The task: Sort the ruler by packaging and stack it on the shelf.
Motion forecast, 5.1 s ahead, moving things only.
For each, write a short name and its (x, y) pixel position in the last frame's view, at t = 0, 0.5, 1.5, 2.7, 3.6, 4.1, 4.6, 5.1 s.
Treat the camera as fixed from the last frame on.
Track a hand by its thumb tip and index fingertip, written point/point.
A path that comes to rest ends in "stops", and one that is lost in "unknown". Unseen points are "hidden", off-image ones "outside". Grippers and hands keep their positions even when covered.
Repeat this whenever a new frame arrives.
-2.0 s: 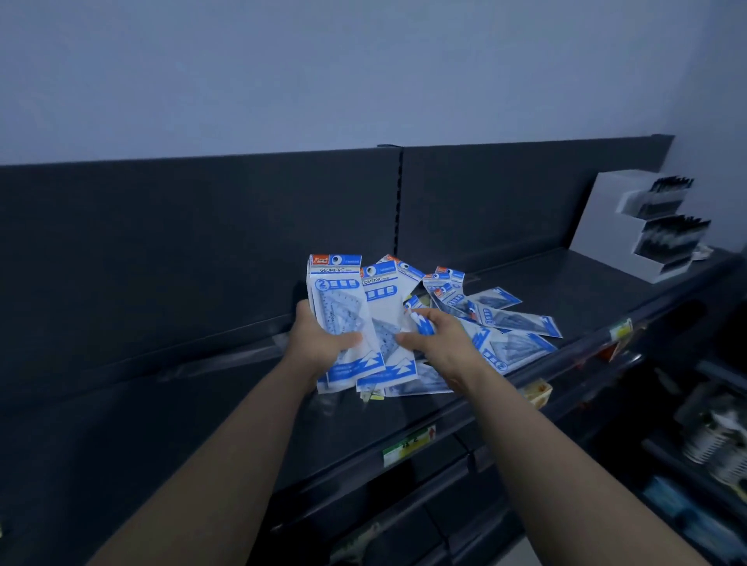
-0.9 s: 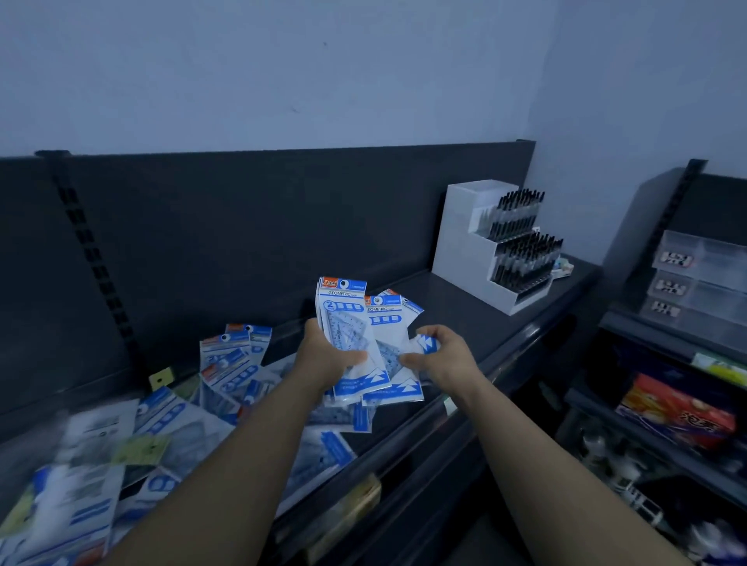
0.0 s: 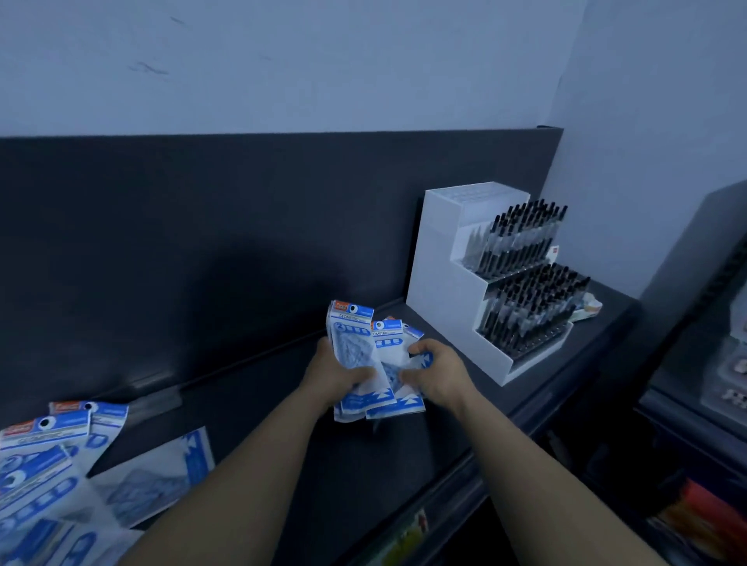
bunch of blue set-square packs: (376, 364) (383, 358) (364, 376) (364, 376) (364, 376) (364, 376) (364, 376) hidden
fanned bunch of blue set-square packs: hidden hidden outside outside outside outside (179, 396) (352, 362)
small bunch of blue set-square packs: hidden hidden (151, 531) (150, 482) (196, 529) (219, 443) (318, 381) (421, 366)
left hand: (376, 374)/(350, 348) (315, 360)/(285, 343) outside outside outside outside (188, 385)/(175, 365) (352, 351)/(330, 339)
right hand: (399, 379)/(409, 357) (339, 363)/(341, 336) outside/(98, 537) (91, 478)/(84, 482) (110, 545)/(122, 531) (162, 445)/(179, 426) (289, 365)/(306, 349) (412, 347)/(423, 327)

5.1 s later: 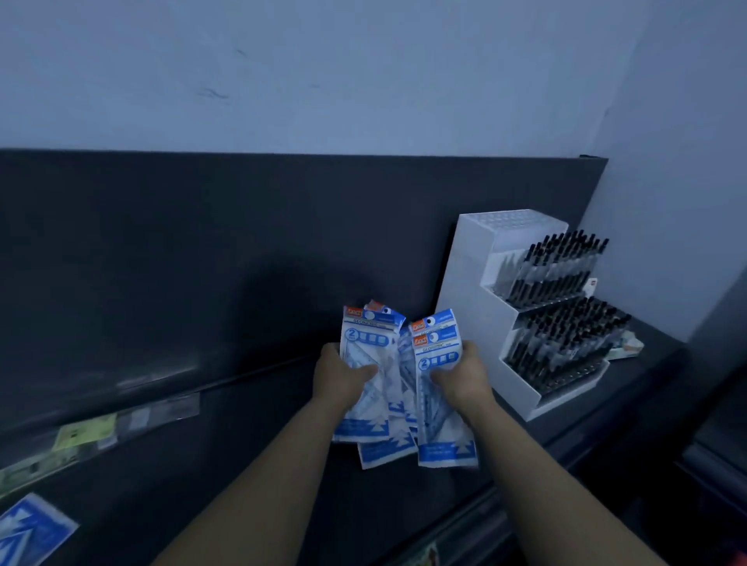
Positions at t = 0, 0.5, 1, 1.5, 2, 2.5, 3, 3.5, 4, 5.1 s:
bunch of yellow-tagged rulers: (82, 441) (82, 441) (70, 450) (72, 460) (74, 430) (31, 461) (95, 449) (93, 444) (63, 467) (129, 366)
left hand: (374, 369)/(353, 355) (306, 371)/(282, 354) outside outside outside outside outside outside outside outside
right hand: (435, 371)/(447, 351) (341, 368)/(346, 341) (90, 451)/(99, 430) (2, 530)/(40, 482) (3, 498)/(20, 487) outside (1, 513)/(44, 474) outside outside (81, 426)/(76, 405)

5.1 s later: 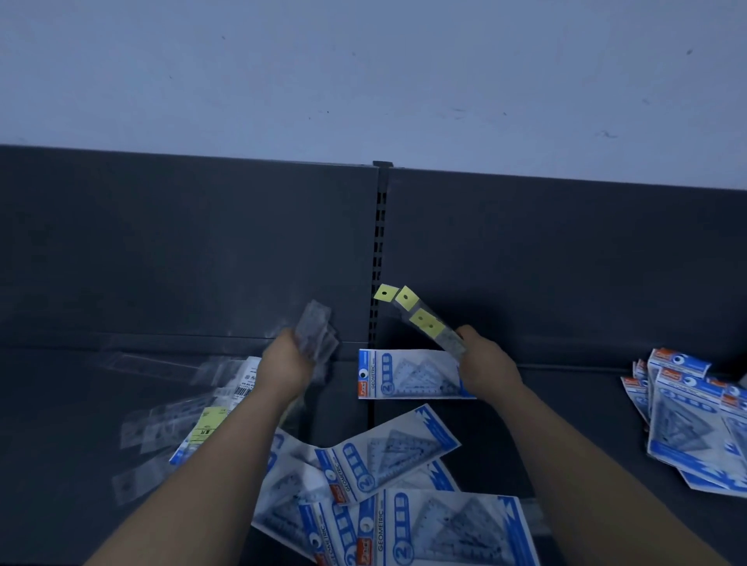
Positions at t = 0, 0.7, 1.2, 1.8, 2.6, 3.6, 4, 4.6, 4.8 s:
bunch of yellow-tagged rulers: (438, 330) (453, 359) (494, 333) (444, 392) (160, 421) outside outside outside outside
small bunch of yellow-tagged rulers: (306, 348) (393, 370) (398, 378) (388, 426) (3, 507) outside outside outside outside
left hand: (307, 357)/(298, 344) (382, 381)/(376, 381) (377, 386)/(375, 387) (380, 410)/(370, 390) (93, 410)/(66, 411) outside outside outside outside
right hand: (466, 361)/(460, 345) (464, 373)/(459, 368) (514, 366)/(514, 351) (460, 405)/(458, 394) (151, 389)/(167, 381) outside outside outside outside/(30, 374)

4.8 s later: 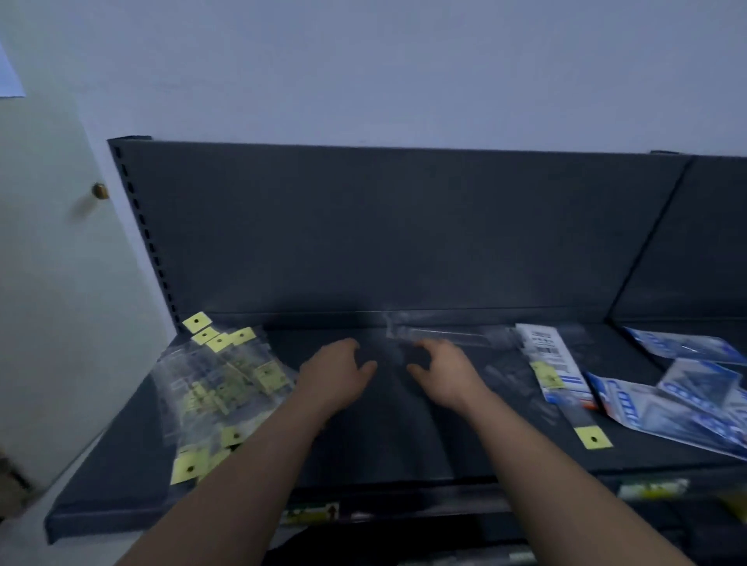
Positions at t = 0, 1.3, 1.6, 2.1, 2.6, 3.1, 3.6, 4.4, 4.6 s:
bunch of clear-sleeved rulers: (519, 385) (554, 358) (552, 369) (526, 382) (544, 386) (535, 395) (528, 409) (492, 394) (502, 391)
clear-sleeved ruler: hidden hidden hidden hidden hidden hidden hidden (541, 348) (526, 351)
set-square pack with white barcode back: (552, 362) (552, 362) (625, 339) (622, 344) (626, 345) (633, 344) (598, 346) (611, 340) (611, 340)
left hand: (374, 359)/(356, 347) (547, 356)/(521, 336) (556, 362)/(532, 345) (506, 349)/(495, 351) (572, 368)/(542, 339) (535, 358)/(492, 339) (570, 385)/(534, 344) (510, 383)/(480, 355) (536, 402)/(480, 359)
right hand: (408, 366)/(414, 342) (599, 364)/(591, 349) (597, 364)/(574, 352) (592, 371)/(576, 352) (629, 383)/(607, 371) (646, 382)/(628, 369) (640, 393)/(606, 373) (545, 364)/(535, 346) (531, 369)/(519, 332)

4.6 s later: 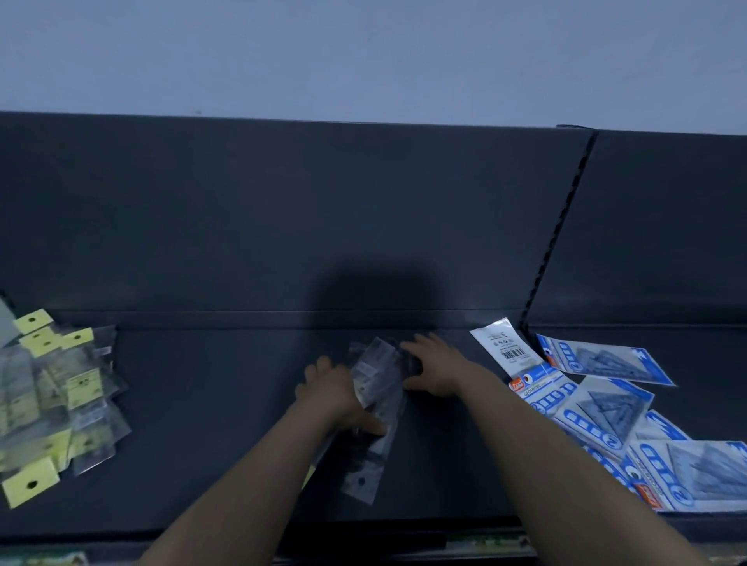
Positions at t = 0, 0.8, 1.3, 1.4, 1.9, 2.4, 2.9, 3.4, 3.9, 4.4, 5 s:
bunch of clear-sleeved rulers: (364, 408) (332, 385) (329, 374) (326, 371) (328, 398) (331, 406) (221, 379) (24, 387) (41, 394) (48, 391) (48, 391)
clear-sleeved ruler: (403, 362) (387, 382) (398, 392) (407, 380) (428, 401) (383, 381) (276, 347) (116, 346) (138, 377) (153, 382) (153, 382)
left hand: (386, 426)/(347, 369) (335, 418)/(320, 385) (330, 397)/(315, 386) (324, 398)/(309, 381) (334, 392)/(304, 389) (347, 392)/(337, 395) (237, 364)/(227, 364) (51, 356)/(17, 372) (43, 373)/(17, 357) (108, 349)/(116, 343) (363, 395)/(363, 369)
right hand: (401, 384)/(402, 338) (391, 397)/(404, 345) (407, 411)/(423, 396) (420, 402)/(435, 385) (426, 412)/(436, 399) (375, 397)/(378, 392) (258, 373)/(261, 354) (122, 371)/(113, 369) (113, 378)/(166, 349) (162, 364)/(193, 338) (402, 422)/(425, 401)

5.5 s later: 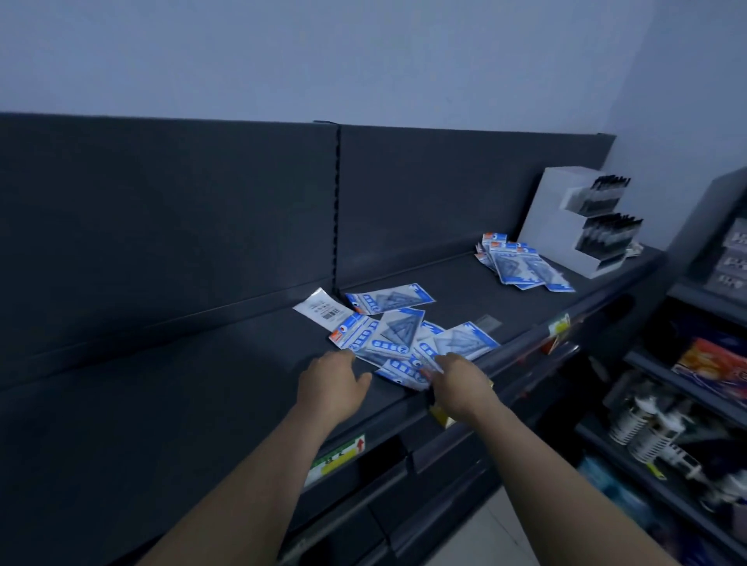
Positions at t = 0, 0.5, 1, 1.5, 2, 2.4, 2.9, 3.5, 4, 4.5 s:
single yellow-tagged ruler: (487, 324) (487, 324) (437, 334) (452, 328) (425, 310) (257, 353) outside outside outside hidden
loose heap of blue set-square packs: (414, 344) (403, 345) (392, 340) (392, 342) (391, 329) stops
left hand: (368, 371)/(352, 361) (425, 343)/(410, 317) (389, 315)/(375, 299) (393, 320)/(382, 295) (392, 314)/(392, 322) (202, 364)/(213, 375) outside outside (133, 370)/(128, 365) (335, 335)/(315, 333)
right hand: (428, 367)/(435, 371) (456, 337)/(443, 329) (459, 324)/(456, 316) (481, 330)/(477, 322) (448, 313)/(448, 318) (312, 338)/(306, 343) outside outside (221, 369)/(219, 355) (366, 352)/(374, 354)

